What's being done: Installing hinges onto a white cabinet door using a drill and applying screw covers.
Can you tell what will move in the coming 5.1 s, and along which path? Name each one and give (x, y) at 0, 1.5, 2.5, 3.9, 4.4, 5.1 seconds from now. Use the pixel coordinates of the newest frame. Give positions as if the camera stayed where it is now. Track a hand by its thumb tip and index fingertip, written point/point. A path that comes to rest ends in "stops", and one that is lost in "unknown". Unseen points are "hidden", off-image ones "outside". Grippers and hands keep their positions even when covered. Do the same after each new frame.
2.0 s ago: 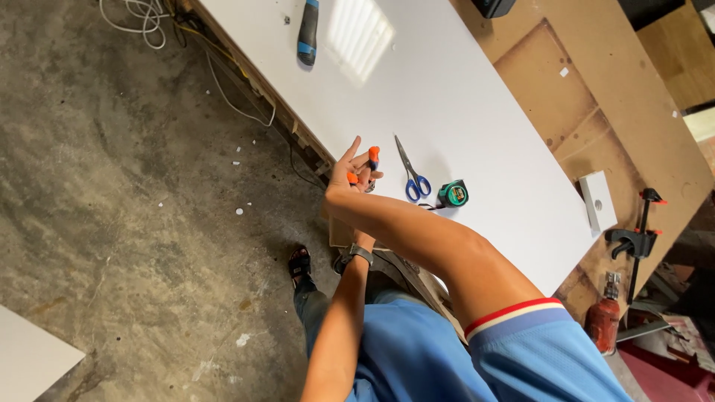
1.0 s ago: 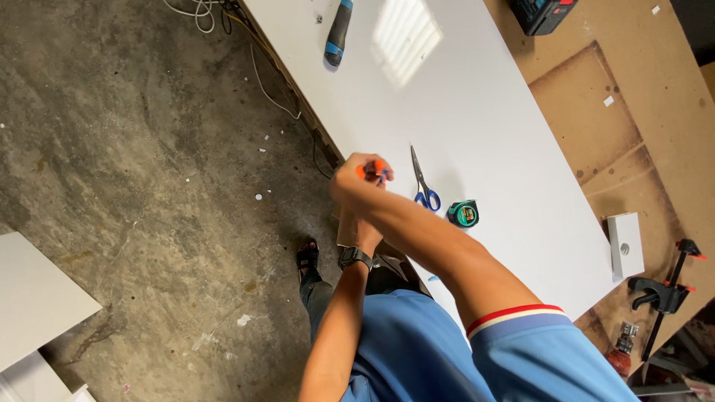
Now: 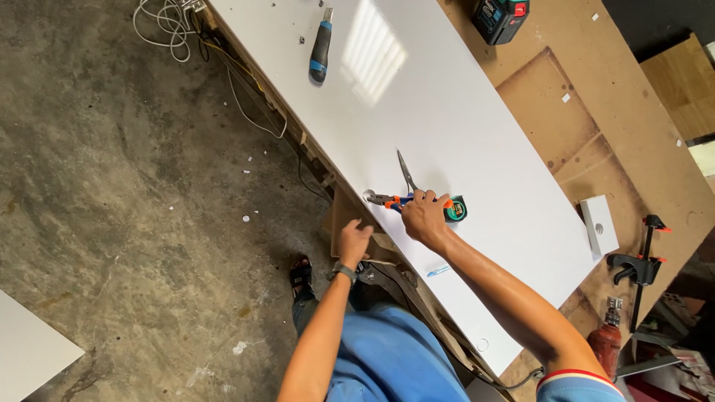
orange and blue pliers: (397, 203) (390, 202) (397, 219) (390, 203) (385, 216) (429, 245)
left hand: (370, 227)/(360, 217) (381, 215)/(376, 213) (328, 235)/(334, 232) (376, 202)/(374, 213) (382, 217)/(376, 218) (359, 190)/(362, 193)
right hand: (415, 217)/(418, 214) (377, 221)/(392, 205) (410, 227)/(413, 225) (394, 215)/(403, 203) (394, 241)/(393, 241) (437, 273)/(432, 259)

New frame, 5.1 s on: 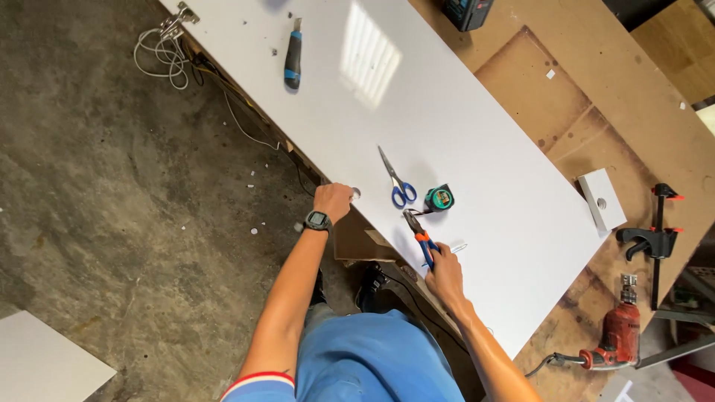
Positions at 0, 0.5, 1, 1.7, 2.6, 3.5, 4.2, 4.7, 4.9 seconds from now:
orange and blue pliers: (423, 239) (482, 256) (485, 255) (439, 225) (361, 185) (360, 193) (364, 206) (359, 205) (358, 201)
left hand: (348, 192)/(352, 194) (350, 191)/(346, 193) (348, 199)/(353, 192) (328, 198)/(326, 200) (373, 223)/(368, 226) (374, 221)/(368, 225) (379, 217)/(370, 212) stops
right hand: (434, 266)/(428, 253) (484, 281)/(482, 265) (490, 279)/(489, 261) (457, 252)/(442, 233) (375, 197)/(376, 186) (374, 206)/(377, 191) (357, 222)/(375, 215) (355, 226)/(361, 221) (362, 218)/(366, 218)

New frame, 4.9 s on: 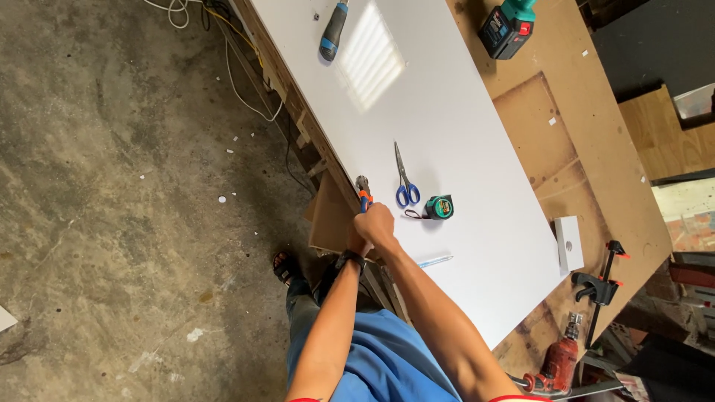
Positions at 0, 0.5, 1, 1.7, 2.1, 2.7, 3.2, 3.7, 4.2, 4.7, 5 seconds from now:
orange and blue pliers: (365, 199) (397, 199) (394, 206) (372, 182) (396, 168) (384, 174) (398, 175) (401, 196) (474, 205) (475, 212) (475, 212)
blue-handled scissors: (403, 179) (403, 179) (403, 179) (403, 179) (403, 179) (403, 179) (403, 179) (403, 179) (403, 179) (394, 183) (375, 209)
left hand: (375, 221)/(373, 214) (384, 221)/(374, 223) (390, 222)/(369, 214) (388, 221)/(375, 205) (387, 221)/(366, 204) (388, 223)/(362, 208) (384, 222)/(360, 205) (383, 219)/(358, 202) (384, 215)/(367, 208) (383, 217)/(362, 211) (371, 219)/(365, 217)
right hand: (365, 217)/(368, 218) (402, 229)/(395, 223) (422, 228)/(407, 224) (397, 188)/(398, 187) (398, 203)/(397, 188) (378, 190)/(382, 186) (381, 190)/(384, 187) (417, 215)/(408, 206) (465, 220)/(483, 212) (396, 186)/(406, 185) (384, 212)/(381, 196)

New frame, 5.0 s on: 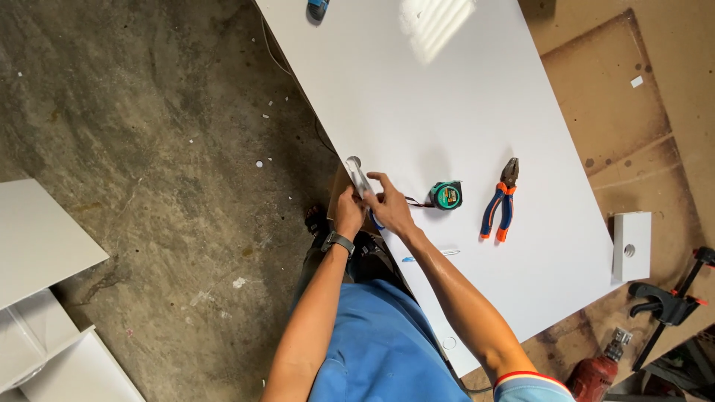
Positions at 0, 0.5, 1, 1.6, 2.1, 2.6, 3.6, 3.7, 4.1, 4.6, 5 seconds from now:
blue-handled scissors: (363, 189) (351, 182) (347, 184) (347, 184) (349, 184) (353, 183) (400, 221) (399, 233) (414, 246) (409, 253) (432, 248)
left hand: (367, 197)/(363, 194) (350, 186)/(359, 191) (357, 194)/(358, 192) (344, 184)/(351, 182) (351, 197)/(358, 195) (343, 184)/(356, 188) (347, 167)/(352, 164) (348, 169)/(352, 168) (342, 169)/(344, 169) (346, 167)/(344, 169) (287, 164)/(291, 156)
right hand: (366, 194)/(369, 176) (350, 186)/(351, 169) (348, 194)/(350, 177) (349, 197)/(350, 178) (352, 191)/(351, 178) (353, 192)/(351, 180) (392, 228)/(395, 206) (393, 240)/(396, 216) (405, 255)/(409, 233) (401, 261)/(405, 237) (419, 251)/(426, 233)

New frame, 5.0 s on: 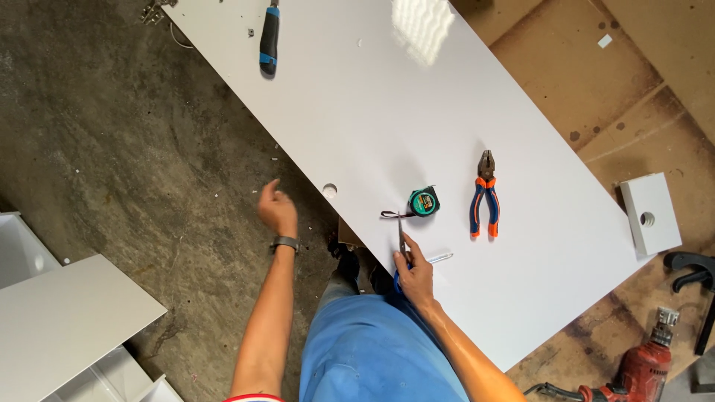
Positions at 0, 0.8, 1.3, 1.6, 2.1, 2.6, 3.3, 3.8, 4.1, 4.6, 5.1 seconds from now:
blue-handled scissors: (402, 248) (375, 227) (338, 192) (320, 205) (315, 195) (324, 213) (306, 208) (317, 201) (325, 204) (323, 205) (317, 207)
left hand: (269, 195)/(271, 187) (287, 180)/(288, 184) (343, 204)/(335, 205) (343, 207)/(336, 206) (336, 212)/(330, 208) (326, 207)/(331, 200) (335, 212)/(325, 197) (326, 206)/(320, 193) (331, 203)/(321, 193) (332, 202)/(321, 186) (312, 195)/(331, 194)
right hand: (396, 253)/(402, 234) (372, 238)/(373, 217) (337, 194)/(337, 193) (312, 198)/(324, 200) (320, 189)/(322, 193) (324, 206)/(332, 208) (296, 199)/(306, 190) (314, 200)/(320, 204) (319, 204)/(325, 201) (324, 210)/(329, 213) (316, 214)/(320, 196)

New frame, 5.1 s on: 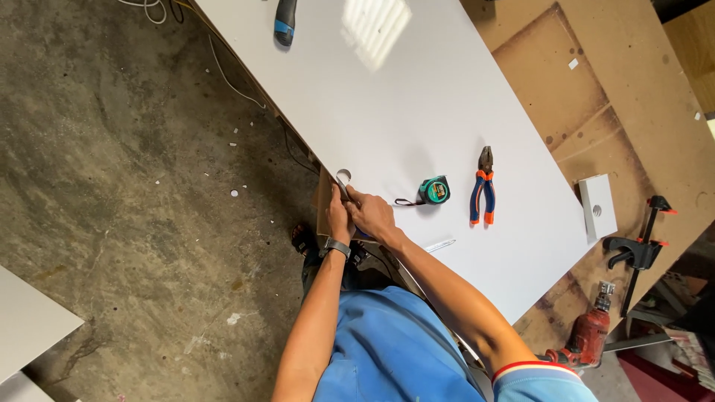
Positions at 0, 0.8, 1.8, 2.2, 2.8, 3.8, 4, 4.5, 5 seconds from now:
blue-handled scissors: (347, 198) (413, 228) (483, 220) (472, 195) hidden hidden hidden hidden (411, 169)
bunch of metal hinges: hidden hidden hidden hidden outside outside outside outside (151, 84)
single metal hinge: hidden hidden hidden hidden hidden outside outside outside (184, 30)
left hand: (334, 186)/(347, 186) (362, 198)/(348, 169) (349, 186)/(345, 177) (273, 191)/(282, 195) (108, 164)/(115, 156) outside outside outside (183, 42)/(180, 42)
right hand: (349, 204)/(348, 187) (401, 238)/(402, 220) (455, 225)/(459, 218) (455, 208)/(464, 197) (207, 79)/(211, 58) outside outside outside (233, 150)/(210, 149)

